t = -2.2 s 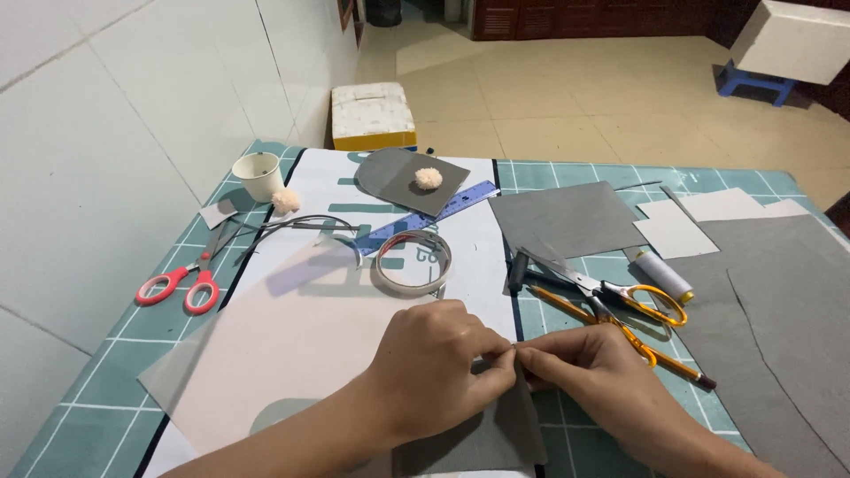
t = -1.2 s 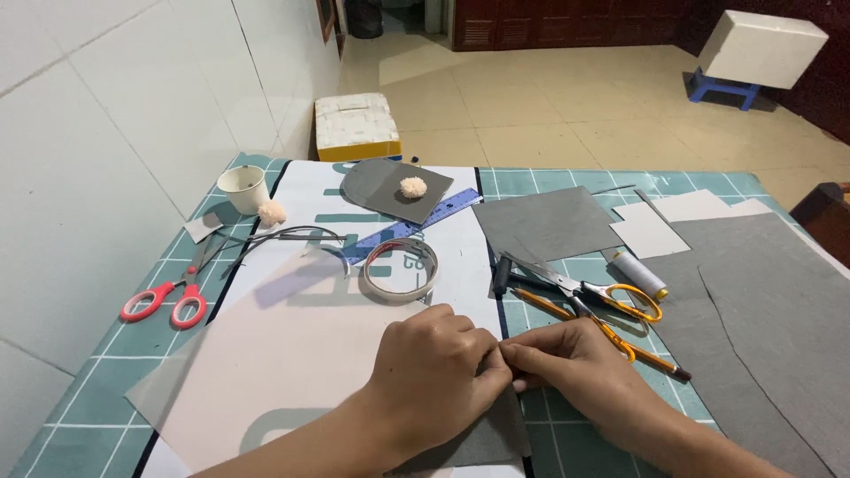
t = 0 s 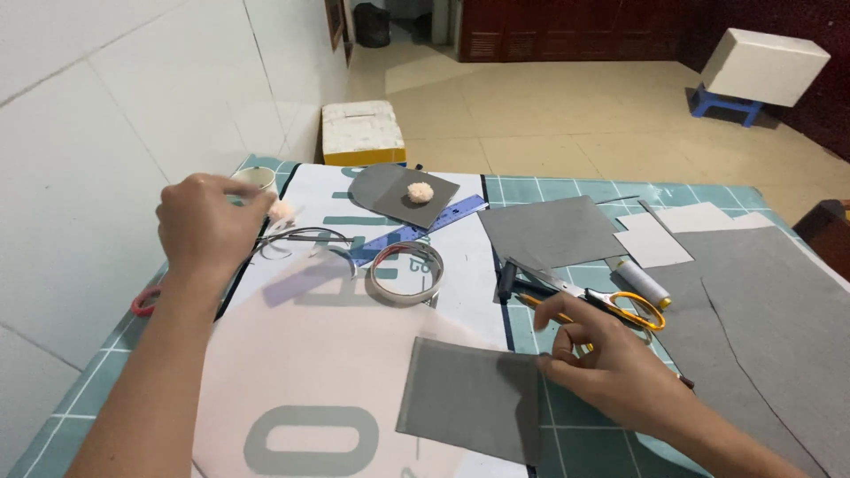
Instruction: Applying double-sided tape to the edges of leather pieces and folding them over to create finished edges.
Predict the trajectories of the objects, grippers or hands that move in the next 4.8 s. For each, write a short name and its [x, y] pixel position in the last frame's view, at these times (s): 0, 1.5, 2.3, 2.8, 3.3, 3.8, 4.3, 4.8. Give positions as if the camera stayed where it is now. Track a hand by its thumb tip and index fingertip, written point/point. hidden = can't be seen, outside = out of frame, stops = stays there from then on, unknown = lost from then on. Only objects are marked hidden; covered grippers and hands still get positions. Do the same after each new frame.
small dark gray leather square: [471, 398] [468, 401] [468, 401] [468, 401] [468, 401] [468, 401] [474, 436] [510, 318]
larger gray leather rectangle: [551, 232] [542, 233] [558, 212] [599, 238] [491, 284] [644, 212] [570, 278] [500, 366]
left hand: [265, 195]/[254, 192] [456, 326]/[453, 307] [456, 325]/[463, 287] [509, 344]/[511, 318] [413, 221]/[421, 210] [484, 348]/[484, 296] [439, 406]/[478, 376] [460, 308]/[465, 306]
right hand: [539, 360]/[534, 337] [526, 246]/[529, 196] [523, 204]/[540, 192] [568, 261]/[571, 127] [709, 229]/[581, 262] [654, 253]/[652, 219] [597, 296]/[600, 245] [593, 287]/[559, 292]

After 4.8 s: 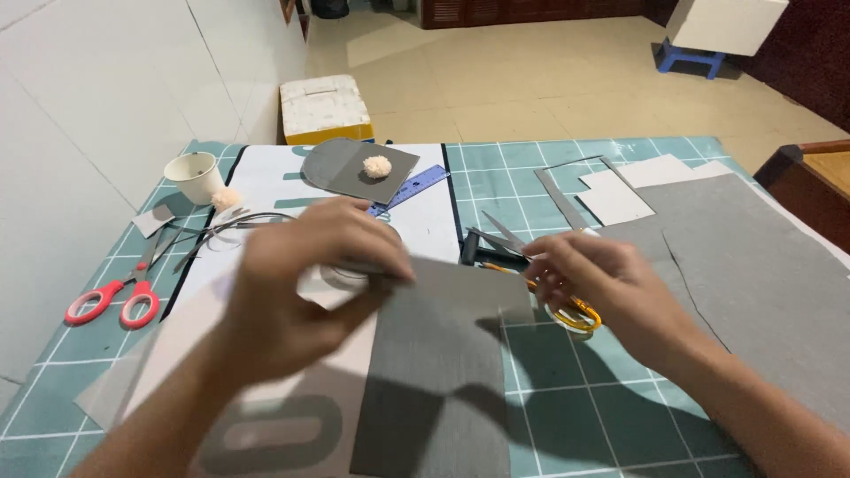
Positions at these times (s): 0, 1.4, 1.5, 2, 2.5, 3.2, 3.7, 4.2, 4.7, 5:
small dark gray leather square: [452, 288] [470, 429] [473, 430] [467, 433] [470, 436] [514, 243] [644, 122] [705, 81] [547, 181] [536, 192]
larger gray leather rectangle: [432, 392] [432, 392] [432, 392] [432, 392] [432, 392] [432, 392] [493, 403] [466, 219] [440, 222] [440, 222]
translucent pale pink sheet: [279, 405] [279, 405] [279, 405] [279, 405] [279, 405] [279, 405] [279, 405] [279, 405] [296, 402] [301, 402]
left hand: [404, 282]/[406, 280] [417, 328]/[454, 324] [439, 383]/[467, 325] [433, 426]/[452, 351] [429, 460]/[457, 369] [413, 307]/[419, 229] [460, 319]/[457, 316] [399, 184]/[414, 189] [292, 330]/[237, 278] [297, 352]/[248, 283]
right hand: [553, 249]/[522, 257] [478, 412]/[469, 388] [477, 418]/[473, 393] [502, 428]/[497, 410] [514, 438]/[523, 431] [586, 286]/[568, 254] [644, 179]/[626, 149] [686, 153]/[679, 150] [576, 229]/[565, 201] [569, 232]/[560, 206]

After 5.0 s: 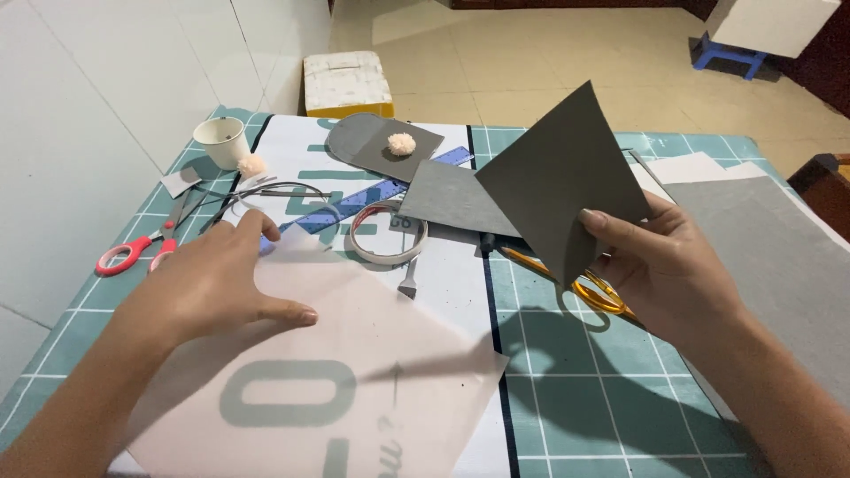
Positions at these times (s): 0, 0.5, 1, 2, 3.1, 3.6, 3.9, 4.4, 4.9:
small dark gray leather square: [563, 179] [596, 163] [484, 334] [503, 221] [489, 339] [479, 353] [478, 358] [480, 362] [483, 366]
translucent pale pink sheet: [319, 365] [366, 336] [407, 260] stops
yellow-handled scissors: [591, 287] [591, 287] [591, 287] [591, 287] [591, 287] [591, 287] [591, 287] [580, 247] [580, 246]
left hand: [314, 320]/[270, 250] [334, 233]/[347, 245] [476, 184]/[477, 126] [528, 404]/[526, 407] [421, 251]/[450, 270] [449, 364]/[463, 308] [444, 368]/[455, 309] [450, 371]/[450, 306] [447, 376]/[452, 311]
right hand: [593, 222]/[585, 196] [612, 210]/[603, 190] [515, 334]/[501, 316] [533, 247]/[517, 218] [525, 338]/[529, 331] [511, 348]/[497, 336] [513, 342]/[499, 322] [513, 344]/[510, 308] [513, 350]/[508, 312]

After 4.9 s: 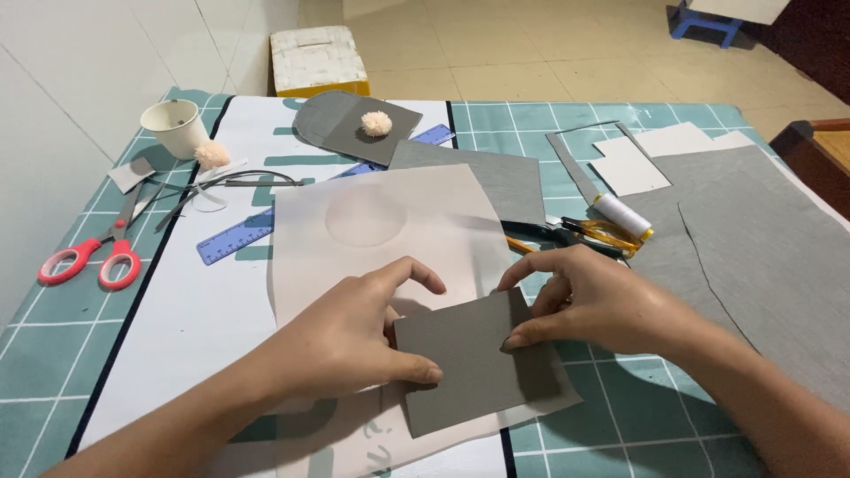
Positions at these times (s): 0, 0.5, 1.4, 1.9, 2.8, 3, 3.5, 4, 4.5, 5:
small dark gray leather square: [475, 361] [476, 363] [479, 365] [480, 365] [468, 373] [448, 351] [474, 378] [475, 377] [468, 369] [468, 370]
left hand: [438, 378]/[439, 305] [438, 383]/[439, 305] [439, 387]/[438, 302] [439, 384]/[441, 303] [467, 377]/[454, 259] [535, 462]/[553, 367] [438, 473]/[405, 329] outside/[538, 409] outside/[487, 441] outside/[482, 436]
right hand: [507, 341]/[499, 300] [505, 342]/[497, 299] [527, 362]/[480, 288] [571, 355]/[517, 309] [532, 382]/[492, 305] [532, 376]/[493, 304] [533, 380]/[494, 307] [534, 383]/[492, 309] [535, 386]/[497, 306] [515, 386]/[495, 306]

